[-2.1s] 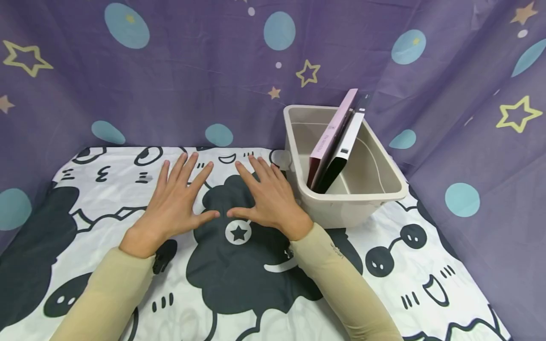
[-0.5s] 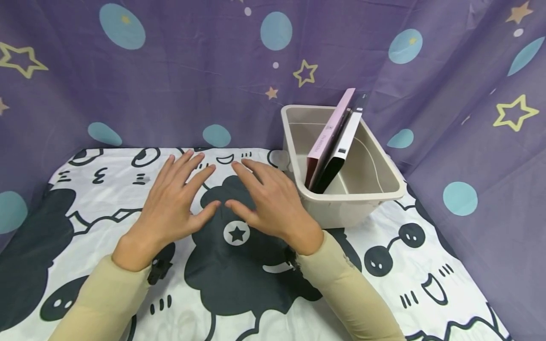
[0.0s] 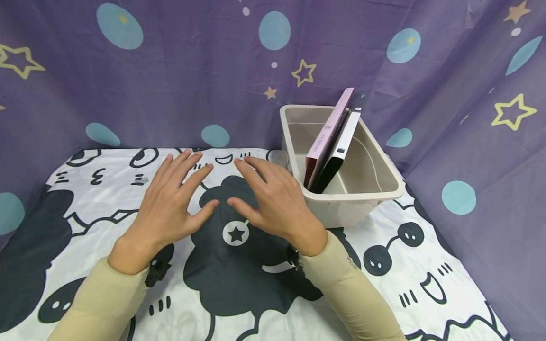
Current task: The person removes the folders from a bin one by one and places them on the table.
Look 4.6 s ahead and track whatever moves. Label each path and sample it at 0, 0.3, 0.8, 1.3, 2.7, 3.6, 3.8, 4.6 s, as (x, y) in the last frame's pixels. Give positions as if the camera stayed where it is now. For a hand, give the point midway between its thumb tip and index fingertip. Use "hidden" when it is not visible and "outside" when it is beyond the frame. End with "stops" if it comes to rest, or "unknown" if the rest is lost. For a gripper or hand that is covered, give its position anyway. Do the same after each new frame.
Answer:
left hand: (208, 182) (208, 183) (212, 184) (219, 183) (249, 183) (267, 182) (271, 182) (281, 179)
right hand: (226, 181) (227, 180) (233, 177) (243, 175) (287, 177) (315, 169) (321, 168) (348, 163)

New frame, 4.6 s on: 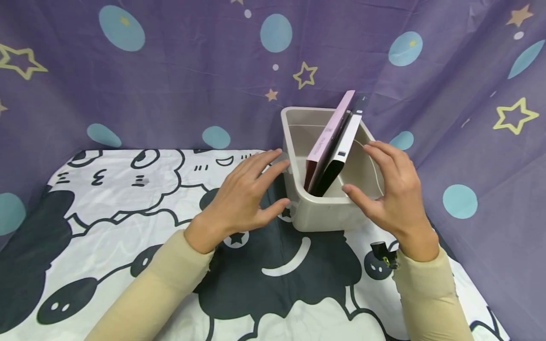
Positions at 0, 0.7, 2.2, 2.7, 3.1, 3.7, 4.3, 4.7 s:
left hand: (282, 182) (291, 179) (305, 169) (309, 165) (311, 159) (317, 151) (321, 145) (324, 140)
right hand: (349, 166) (363, 165) (373, 171) stops

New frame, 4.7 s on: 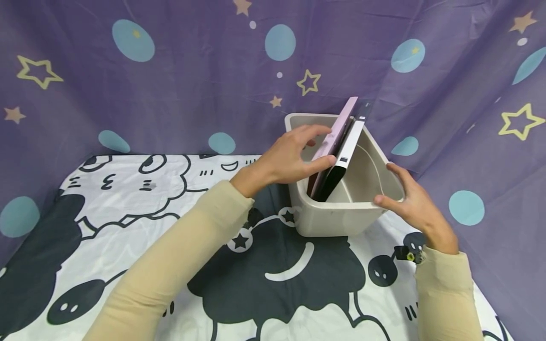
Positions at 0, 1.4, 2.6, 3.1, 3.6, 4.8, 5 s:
left hand: (326, 145) (334, 143) (328, 148) (328, 149) (324, 151) (316, 150) (316, 149)

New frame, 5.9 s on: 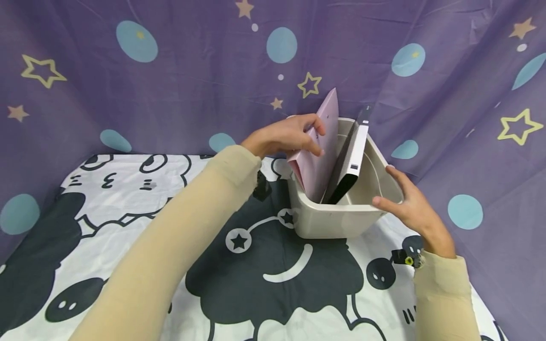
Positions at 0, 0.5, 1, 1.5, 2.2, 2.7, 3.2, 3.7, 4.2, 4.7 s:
pink folder: (320, 150) (320, 150) (317, 147) (314, 144) (311, 141) (309, 138) (306, 137) (305, 135) (302, 134) (296, 132)
left hand: (315, 145) (313, 143) (311, 139) (305, 134) (297, 130) (293, 126) (289, 124) (284, 121) (279, 120) (269, 118)

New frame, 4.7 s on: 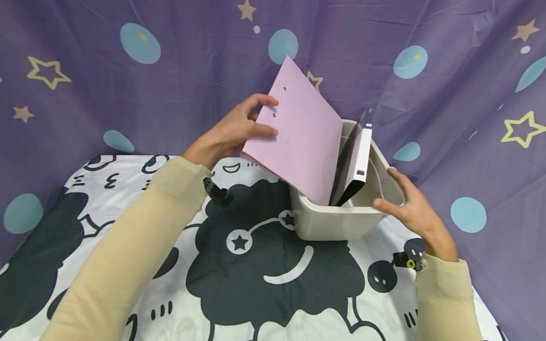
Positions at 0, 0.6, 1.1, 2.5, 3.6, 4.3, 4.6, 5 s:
pink folder: (298, 134) (289, 134) (284, 135) (270, 142) (259, 150) (252, 155) (250, 157) (246, 161)
left hand: (271, 119) (258, 120) (250, 124) (229, 137) (212, 148) (202, 155) (199, 158) (194, 162)

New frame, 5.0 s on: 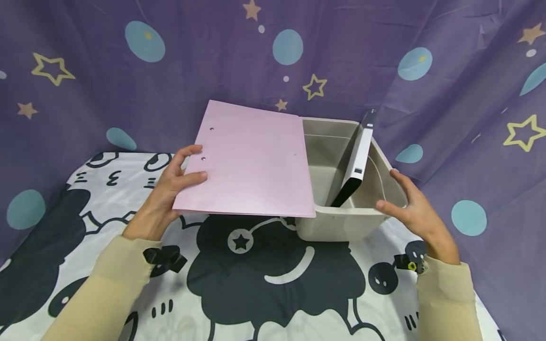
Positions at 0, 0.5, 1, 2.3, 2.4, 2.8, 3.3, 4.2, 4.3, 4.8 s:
pink folder: (249, 160) (237, 162) (234, 167) (239, 178) (239, 178) (241, 182) (243, 186) (245, 190) stops
left hand: (198, 161) (185, 164) (183, 170) (193, 179) (194, 180) (197, 183) (202, 186) (207, 190) stops

